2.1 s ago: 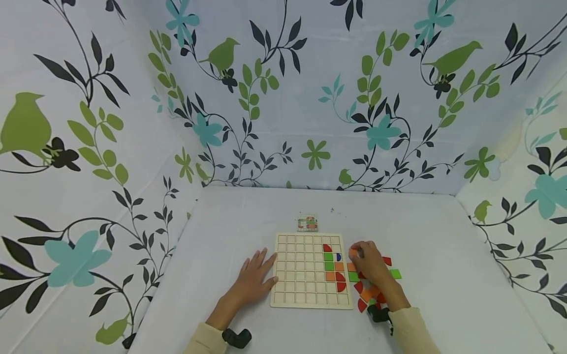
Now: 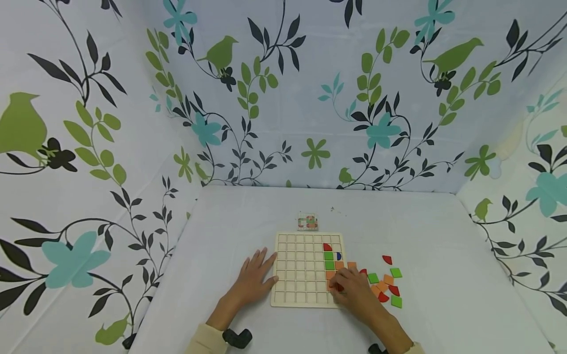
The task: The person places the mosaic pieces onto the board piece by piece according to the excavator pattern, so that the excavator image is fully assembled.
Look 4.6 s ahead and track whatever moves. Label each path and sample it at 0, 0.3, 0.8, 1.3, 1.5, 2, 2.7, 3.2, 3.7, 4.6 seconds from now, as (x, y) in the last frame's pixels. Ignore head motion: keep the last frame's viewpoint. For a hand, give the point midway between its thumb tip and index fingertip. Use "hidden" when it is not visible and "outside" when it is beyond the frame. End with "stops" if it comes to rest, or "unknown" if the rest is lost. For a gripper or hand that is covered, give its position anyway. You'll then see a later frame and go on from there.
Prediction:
green square tile: (373, 278) (373, 278) (374, 278) (372, 268) (373, 267) (364, 252) (337, 239) (318, 247) stops
right hand: (325, 289) (330, 285) (366, 277) (365, 268) (365, 265) (358, 251) (330, 238) (311, 248) (313, 248) (374, 255)

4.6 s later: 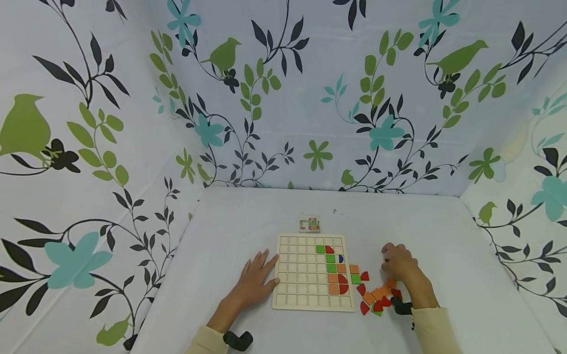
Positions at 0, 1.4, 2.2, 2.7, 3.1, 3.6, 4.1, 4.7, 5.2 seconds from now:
red quarter-circle tile: hidden (367, 251) (332, 250) (322, 258) stops
right hand: (377, 258) (361, 253) (327, 252) (316, 261) (314, 262) (319, 259) (362, 268) (379, 277) (388, 282)

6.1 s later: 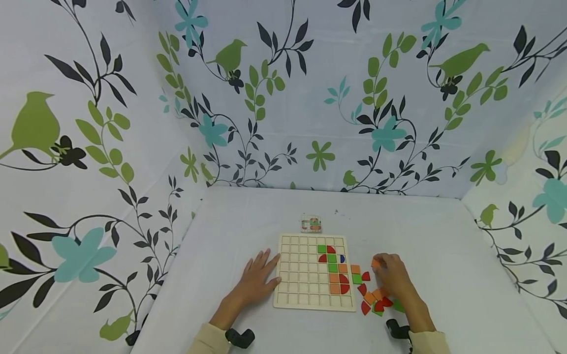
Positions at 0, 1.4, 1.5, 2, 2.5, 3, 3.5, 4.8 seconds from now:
orange square tile: (376, 264) (323, 266) stops
green square tile: (399, 272) (399, 272) (399, 272) (399, 272) (399, 272) (399, 269) (399, 267) (373, 259)
right hand: (368, 263) (315, 271) (315, 271) (317, 270) (323, 269) (367, 259) (392, 266) (364, 258)

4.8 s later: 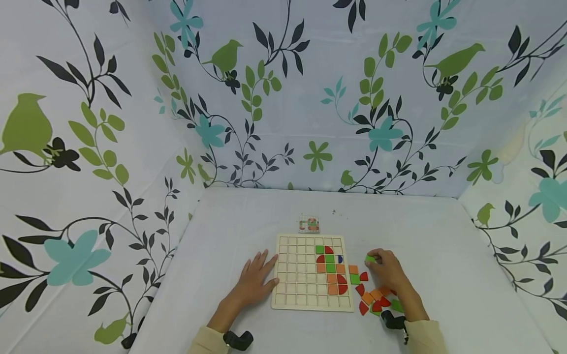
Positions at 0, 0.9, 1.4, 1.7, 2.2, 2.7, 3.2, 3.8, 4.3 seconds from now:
green square tile: (370, 260) (321, 276) stops
orange square tile: (376, 294) (376, 294) (376, 294) (376, 294) (376, 294) (377, 293) (378, 293) (375, 284) (375, 277)
right hand: (362, 258) (315, 277) (315, 279) (316, 281) (317, 280) (345, 276) (373, 292) (369, 284) (367, 276)

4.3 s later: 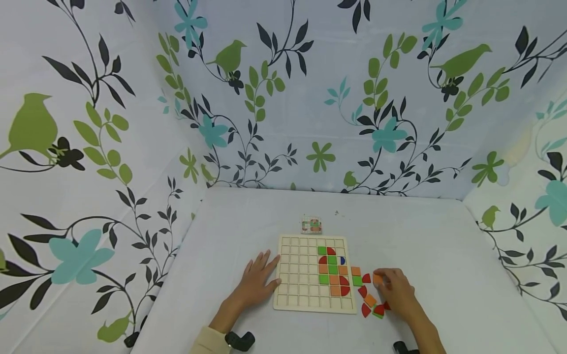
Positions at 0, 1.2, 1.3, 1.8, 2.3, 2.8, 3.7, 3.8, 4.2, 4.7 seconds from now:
orange square tile: (377, 279) (334, 281) (328, 286) (324, 290) stops
red quarter-circle tile: (366, 278) (366, 278) (366, 278) (366, 278) (366, 278) (366, 278) (372, 274) (371, 273) (371, 271) (362, 254)
right hand: (369, 278) (325, 280) (320, 286) (316, 292) (317, 292) (326, 289) (363, 274) (363, 273) (363, 271) (355, 255)

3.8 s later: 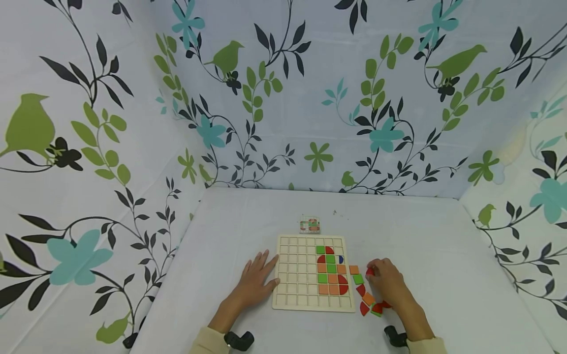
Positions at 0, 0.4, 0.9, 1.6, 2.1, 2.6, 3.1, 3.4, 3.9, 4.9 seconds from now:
red quarter-circle tile: (369, 271) (369, 270) (360, 253) (314, 245) (311, 249) stops
orange square tile: (389, 287) (389, 287) (389, 287) (389, 287) (389, 287) (389, 287) (389, 287) (389, 285) (389, 283) (378, 269)
right hand: (361, 272) (361, 270) (354, 254) (310, 245) (305, 252) (305, 252) (322, 253) (357, 269) (378, 280) (369, 269)

